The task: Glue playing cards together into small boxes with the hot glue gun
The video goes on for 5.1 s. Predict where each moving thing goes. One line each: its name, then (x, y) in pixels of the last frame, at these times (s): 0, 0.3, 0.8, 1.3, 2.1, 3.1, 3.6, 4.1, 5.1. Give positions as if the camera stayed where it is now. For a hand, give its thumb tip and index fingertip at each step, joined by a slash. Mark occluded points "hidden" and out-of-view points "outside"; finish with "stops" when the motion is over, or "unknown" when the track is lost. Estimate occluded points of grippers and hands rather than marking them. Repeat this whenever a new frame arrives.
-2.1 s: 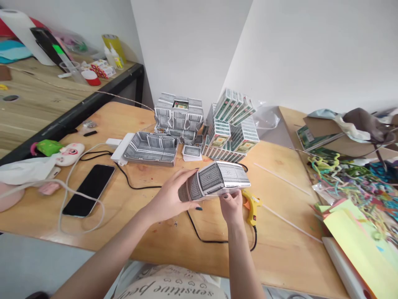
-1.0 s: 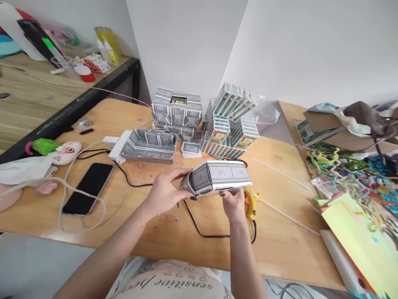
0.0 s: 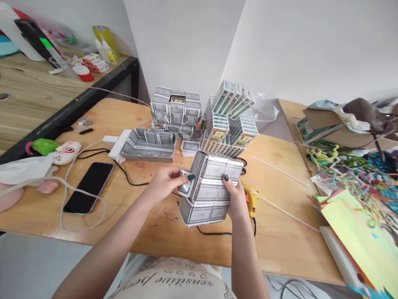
closed gray patterned playing-card box: (210, 189) (209, 187) (202, 187) (197, 184) stops
small folded playing card: (185, 182) (188, 184) (178, 175) (178, 174) (186, 172) (181, 174) (178, 176) (181, 177) (181, 179)
left hand: (193, 180)/(194, 174) (194, 182)/(196, 168) (180, 177)/(180, 183) (175, 178)/(180, 174) (178, 182)/(184, 184) (178, 179)/(181, 174) (174, 175)/(174, 181) (172, 171)/(171, 178) (182, 176)/(181, 180)
right hand: (223, 178)/(226, 168) (223, 177)/(222, 170) (217, 176)/(219, 175) (196, 182)/(195, 171) (197, 171)/(194, 173) (185, 176)/(179, 172) (185, 176)/(181, 176) (187, 175)/(181, 173) (182, 178)/(182, 184)

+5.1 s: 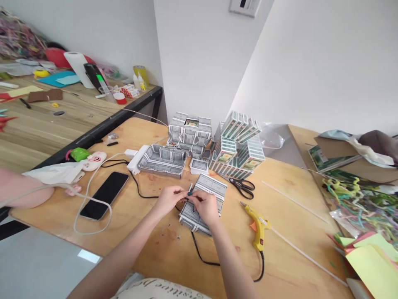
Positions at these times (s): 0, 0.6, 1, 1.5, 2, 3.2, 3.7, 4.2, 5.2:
small folded playing card: (188, 196) (184, 190) (184, 191) (185, 191) (195, 184) hidden (204, 182) stops
left hand: (190, 193)/(188, 197) (186, 173)/(187, 177) (186, 118)/(188, 115) (183, 187)/(182, 184) (194, 187)/(197, 190) (206, 181)/(207, 184) (196, 184)/(202, 182) (198, 183)/(202, 186) (200, 190)/(202, 188)
right hand: (190, 195)/(189, 201) (189, 197)/(188, 193) (193, 195)/(189, 192) (206, 192)/(202, 188) (198, 204)/(199, 193) (215, 183)/(209, 183) (215, 185)/(212, 185) (209, 185)/(208, 186) (209, 182)/(205, 183)

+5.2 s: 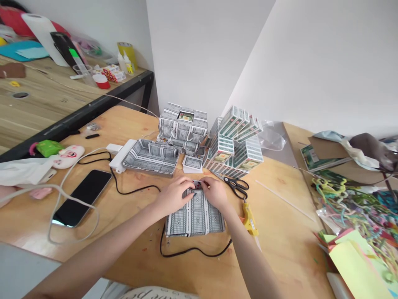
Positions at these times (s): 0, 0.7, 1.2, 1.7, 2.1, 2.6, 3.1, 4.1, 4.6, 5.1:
left hand: (193, 194)/(195, 191) (192, 205)/(192, 193) (189, 199)/(192, 192) (190, 189)/(192, 191) (188, 140)/(191, 137) (188, 151)/(196, 146) (190, 184)/(193, 184) (193, 190)/(194, 193) (193, 192)/(198, 194) (192, 193)/(199, 196)
right hand: (203, 183)/(199, 184) (203, 183)/(200, 185) (204, 183)/(200, 185) (204, 183)/(201, 188) (204, 183)/(200, 187) (204, 183)/(199, 183) (203, 184)/(199, 185) (205, 188)/(202, 192) (205, 190)/(203, 195) (206, 194)/(205, 196)

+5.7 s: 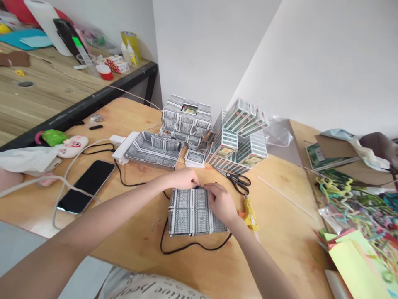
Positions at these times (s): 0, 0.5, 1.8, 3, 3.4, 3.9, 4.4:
yellow hot glue gun: (249, 216) (249, 216) (251, 216) hidden (262, 211) (233, 188) (229, 184)
left hand: (196, 187)/(201, 192) (199, 187)/(202, 188) (199, 187)/(202, 187) (200, 189)/(202, 182) (200, 190)/(203, 188) stops
right hand: (212, 194)/(202, 190) (222, 190)/(217, 186) (239, 221)/(239, 229) unknown

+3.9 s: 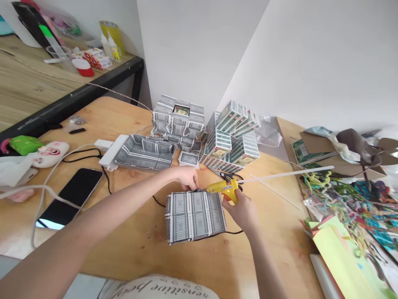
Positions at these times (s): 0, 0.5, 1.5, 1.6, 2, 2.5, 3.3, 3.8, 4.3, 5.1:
small folded playing card: (197, 190) (198, 190) (196, 191) (196, 191) (192, 194) (191, 194) (190, 194) (190, 194) (189, 194) (196, 190)
yellow hot glue gun: (228, 189) (224, 184) (224, 187) (224, 187) (225, 188) (220, 188) (217, 189) (216, 189) (216, 191) (243, 202)
left hand: (194, 192)/(200, 191) (195, 190)/(198, 193) (192, 191)/(199, 193) (192, 191)/(199, 193) (196, 201)/(197, 191) (196, 201)/(197, 191) (196, 202)/(195, 192) (197, 202)/(194, 193) (197, 202)/(192, 193) (196, 187)/(194, 193)
right hand: (227, 198)/(231, 200) (230, 196)/(232, 195) (228, 199)/(229, 198) (228, 199)/(229, 200) (227, 200)/(229, 201) (223, 200)/(225, 202) (219, 201)/(223, 202) (219, 202)/(221, 203) (217, 202)/(221, 203) (236, 211)/(243, 217)

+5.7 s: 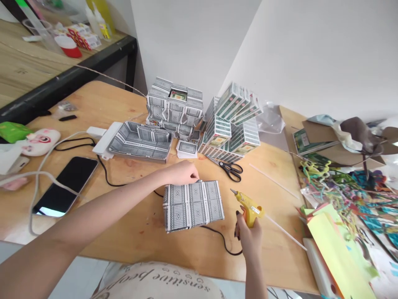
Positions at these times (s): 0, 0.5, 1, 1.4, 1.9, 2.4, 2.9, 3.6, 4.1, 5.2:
closed gray patterned playing-card box: (194, 205) (194, 205) (194, 205) (192, 206) (193, 206) (193, 207) (193, 208) (193, 207) (196, 204) (207, 206)
right hand: (239, 213)/(240, 212) (237, 210)/(245, 219) (209, 205)/(223, 187) (184, 206)/(196, 183) (185, 202)/(196, 183) (192, 193)/(196, 183) (196, 192)/(195, 185) (213, 209)/(218, 205) unknown

